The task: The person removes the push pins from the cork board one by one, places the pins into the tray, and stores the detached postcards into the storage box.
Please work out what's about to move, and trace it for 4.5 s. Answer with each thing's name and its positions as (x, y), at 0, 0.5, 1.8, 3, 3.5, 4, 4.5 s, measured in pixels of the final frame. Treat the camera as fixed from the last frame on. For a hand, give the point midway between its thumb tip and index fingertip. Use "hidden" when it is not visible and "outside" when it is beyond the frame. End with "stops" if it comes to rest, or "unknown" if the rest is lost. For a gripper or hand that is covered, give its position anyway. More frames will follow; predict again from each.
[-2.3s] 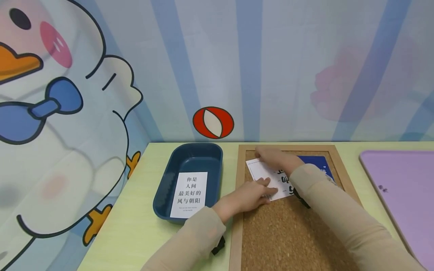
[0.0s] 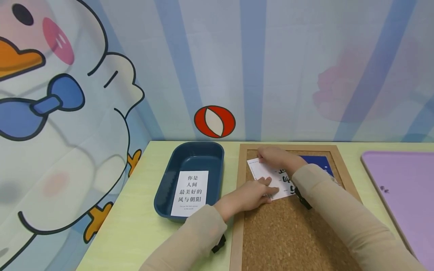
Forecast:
silver push pin: hidden hidden (261, 160) (274, 165) (285, 165) (304, 158) (329, 156)
right hand: (256, 157) (256, 161) (259, 161) (270, 164) (282, 164) (298, 160) (321, 157)

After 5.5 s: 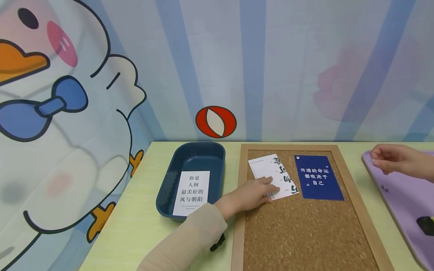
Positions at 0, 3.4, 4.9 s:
silver push pin: (374, 160) (395, 187) (395, 187)
left hand: (271, 190) (270, 187) (242, 181)

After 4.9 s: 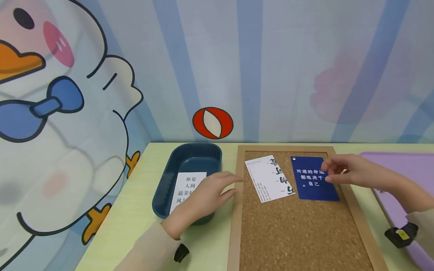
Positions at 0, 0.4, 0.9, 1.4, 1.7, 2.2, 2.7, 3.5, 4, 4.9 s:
white postcard with bold dark calligraphy: (269, 178) (269, 178) (269, 178) (269, 178) (269, 178) (268, 178) (266, 178) (265, 176) (265, 176) (257, 165)
left hand: (239, 182) (218, 178) (186, 177) (171, 174) stops
right hand: (316, 172) (306, 170) (296, 168) (282, 171) (276, 171) (274, 164) (270, 167) (266, 171) (269, 167) (264, 157)

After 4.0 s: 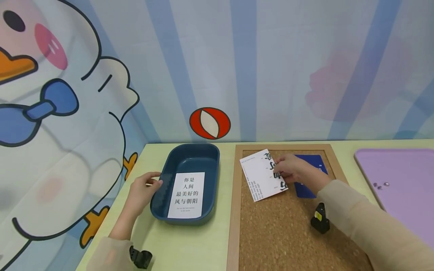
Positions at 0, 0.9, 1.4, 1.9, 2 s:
white postcard with bold dark calligraphy: (263, 175) (255, 164) (246, 159) (234, 159) (230, 159)
right hand: (267, 166) (262, 156) (255, 152) (244, 152) (243, 152)

